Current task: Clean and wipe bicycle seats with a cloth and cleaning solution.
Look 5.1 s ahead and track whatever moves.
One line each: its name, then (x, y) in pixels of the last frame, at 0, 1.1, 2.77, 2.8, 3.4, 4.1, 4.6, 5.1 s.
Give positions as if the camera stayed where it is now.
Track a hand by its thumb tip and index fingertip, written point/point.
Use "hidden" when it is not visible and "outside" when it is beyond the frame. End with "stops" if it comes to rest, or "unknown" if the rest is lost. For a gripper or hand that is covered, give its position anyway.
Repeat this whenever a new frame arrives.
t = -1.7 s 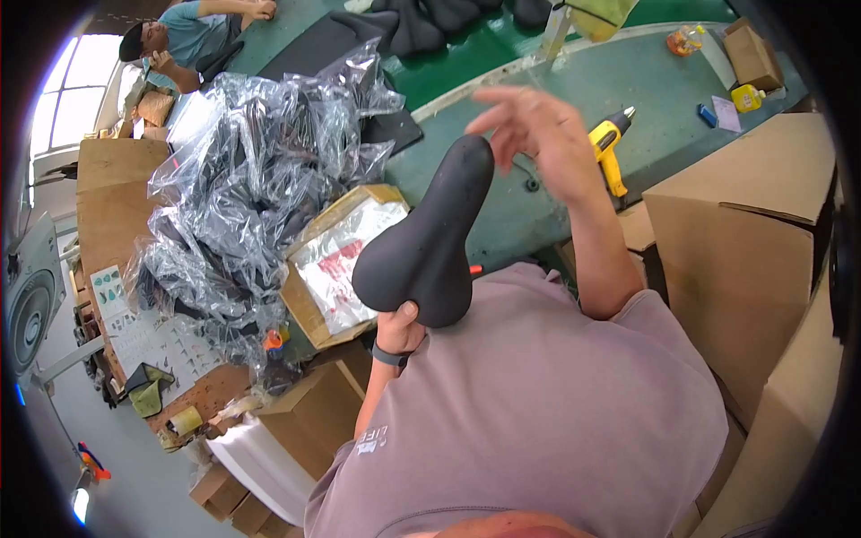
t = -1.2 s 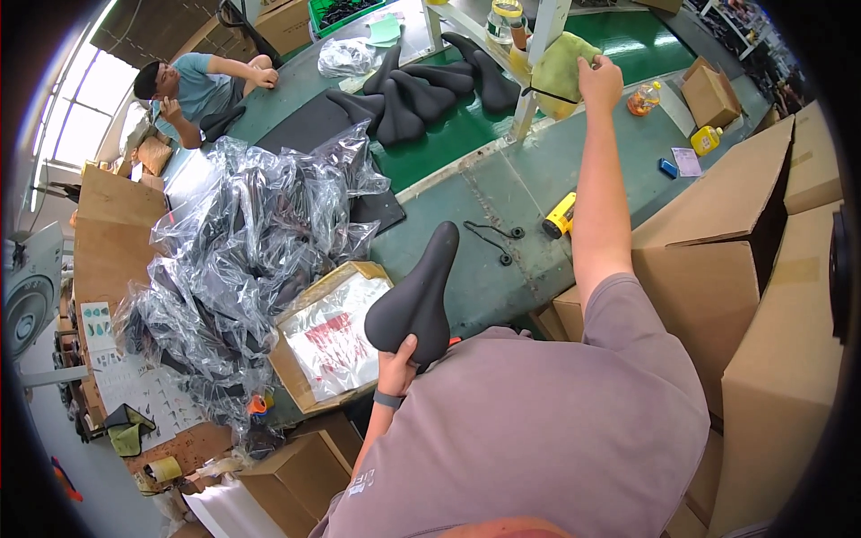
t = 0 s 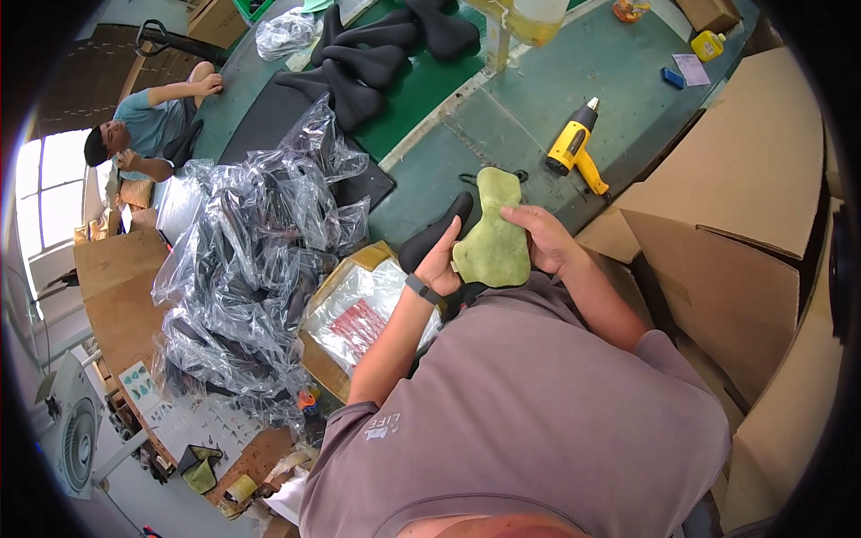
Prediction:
green cleaning cloth: (492, 235) (629, 20) outside stops
left hand: (461, 219)/(489, 224) (513, 64)/(499, 36) outside stops
right hand: (507, 211)/(492, 214) (625, 43)/(639, 40) outside stops

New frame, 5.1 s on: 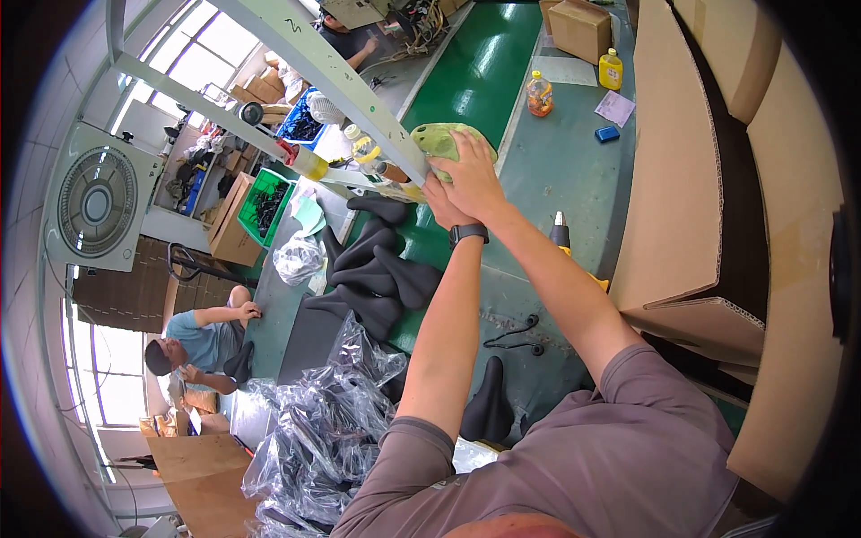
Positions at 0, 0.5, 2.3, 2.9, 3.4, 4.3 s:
black bicycle seat: (488, 405) (488, 405) (491, 391) (517, 425) stops
green cleaning cloth: (451, 144) (450, 142) (532, 344) (505, 393) (512, 410) (524, 376)
left hand: (457, 174)/(433, 167) (456, 171)/(432, 165) (487, 403)/(474, 411) (514, 431)/(513, 426) (517, 439)/(515, 436) (532, 446)/(517, 446)
right hand: (445, 177)/(431, 159) (443, 173)/(431, 157) (529, 331)/(527, 327) (514, 408)/(502, 403) (517, 416)/(506, 412) (520, 386)/(518, 380)

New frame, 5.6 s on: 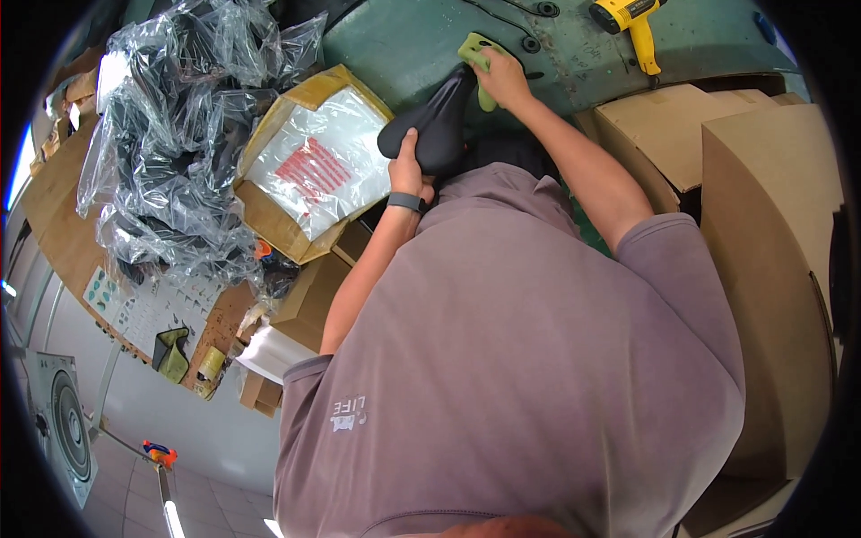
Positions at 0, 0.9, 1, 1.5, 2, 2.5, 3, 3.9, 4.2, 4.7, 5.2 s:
black bicycle seat: (435, 122) (438, 130) (439, 130) (437, 136) (439, 132) (441, 134) (440, 134) (455, 126) (447, 126) (407, 124) (386, 130)
green cleaning cloth: (482, 63) (448, 98) (464, 75) (449, 104) (462, 85) (467, 84) (469, 92) (518, 89) (524, 86) (520, 59) (474, 43)
left hand: (411, 129)/(418, 132) (403, 135)/(419, 137) (405, 136)/(419, 138) (411, 149)/(420, 147) (413, 155)/(423, 151) (411, 158)/(421, 151) (411, 160)/(418, 157) (415, 144)/(429, 144) (433, 143)/(434, 134) (391, 180)/(388, 142) (397, 197)/(372, 153)
right hand: (469, 73)/(472, 62) (448, 111)/(442, 95) (455, 95)/(452, 80) (455, 116)/(447, 101) (457, 108)/(453, 94) (461, 106)/(455, 93) (467, 98)/(464, 86) (518, 71)/(515, 68) (529, 69)/(524, 64) (543, 48)/(529, 37) (520, 49)/(474, 10)

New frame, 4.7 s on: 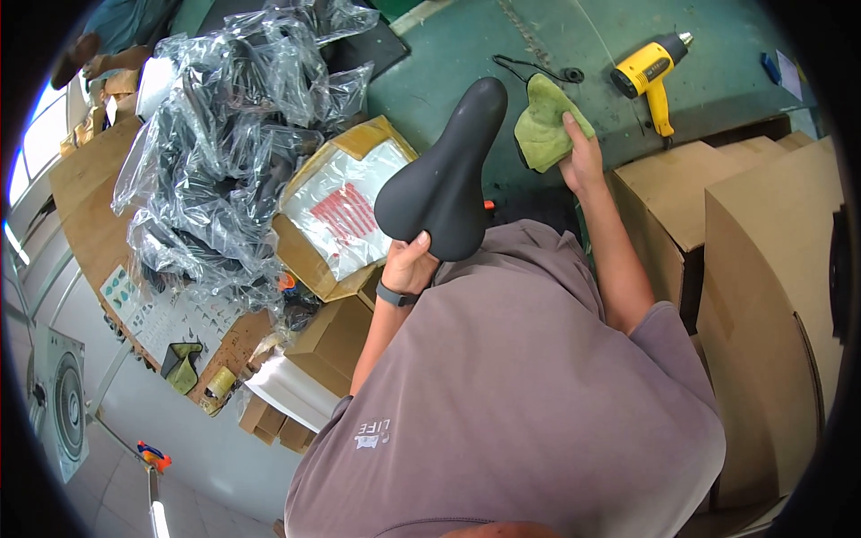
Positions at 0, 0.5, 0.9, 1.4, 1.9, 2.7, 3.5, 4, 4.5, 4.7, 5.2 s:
black bicycle seat: (444, 182) (417, 189) (425, 208) (424, 209) (427, 201) (429, 205) (375, 221) (427, 138) (462, 131) stops
green cleaning cloth: (548, 124) (512, 119) (478, 92) (472, 116) (482, 109) (487, 96) (504, 108) (556, 133) (562, 215) (550, 220) (522, 146)
left hand: (426, 232)/(426, 197) (431, 249)/(411, 206) (449, 254)/(431, 225) (423, 266)/(416, 213) (436, 248)/(415, 207) (436, 259)/(420, 222) (413, 289)/(383, 230) (447, 153)/(449, 137) (480, 173)/(488, 169) (486, 193)/(493, 187) (435, 154)/(441, 138)
right hand: (568, 114)/(556, 103) (551, 128)/(513, 87) (477, 108)/(461, 91) (477, 141)/(461, 123) (488, 99)/(475, 93) (486, 68)/(461, 74) (545, 72)/(488, 59) (589, 110)/(550, 93) (588, 200)/(566, 179) (573, 213)/(563, 193) (591, 137)/(551, 106)

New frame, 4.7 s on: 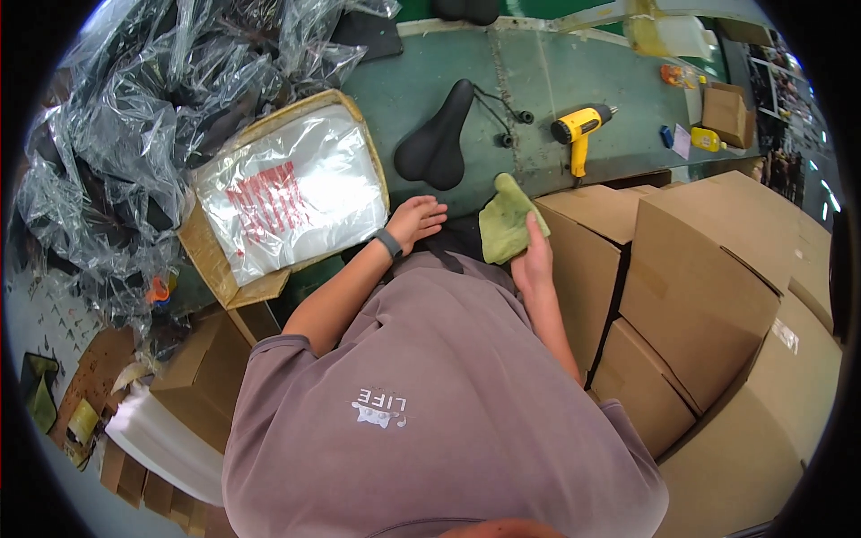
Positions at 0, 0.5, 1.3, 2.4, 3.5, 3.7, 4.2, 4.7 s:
green cleaning cloth: (509, 221) (540, 141) (597, 104) (443, 148) (418, 208) (429, 205) (445, 201) (453, 202)
small clear bottle with yellow label: hidden outside hidden (421, 176) (437, 306) (434, 284) (457, 292) (467, 294)
left hand: (431, 199)/(432, 197) (436, 137)/(436, 127) unknown
right hand: (534, 213)/(520, 199) (596, 144)/(568, 119) (630, 118)/(612, 97) (491, 129)/(453, 110) (474, 182)/(433, 160) (483, 180)/(442, 159) (498, 179)/(458, 156) (504, 181)/(465, 157)

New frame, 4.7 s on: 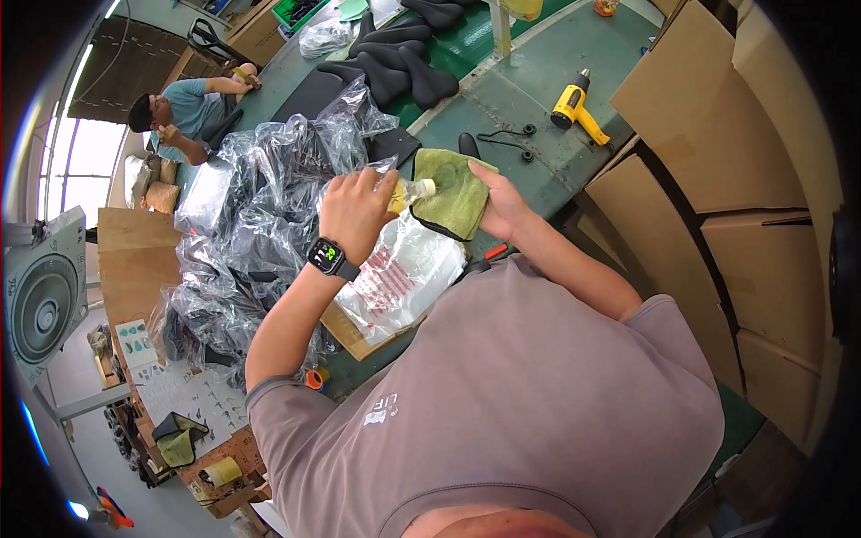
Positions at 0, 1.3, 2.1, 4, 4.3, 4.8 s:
black bicycle seat: (470, 147) (470, 147) (470, 147) (473, 203) stops
green cleaning cloth: (452, 194) (463, 183) (534, 132) (486, 163) (484, 167) (495, 160)
small clear bottle with yellow label: (401, 195) (420, 177) outside hidden hidden hidden
left hand: (392, 212)/(395, 174) (410, 193)/(416, 155) outside (480, 212)/(472, 217) stops
right hand: (471, 161)/(440, 164) (481, 152)/(454, 154) (558, 114)/(537, 113) (489, 171)/(489, 166) (488, 179)/(478, 170) (494, 164)/(492, 156)

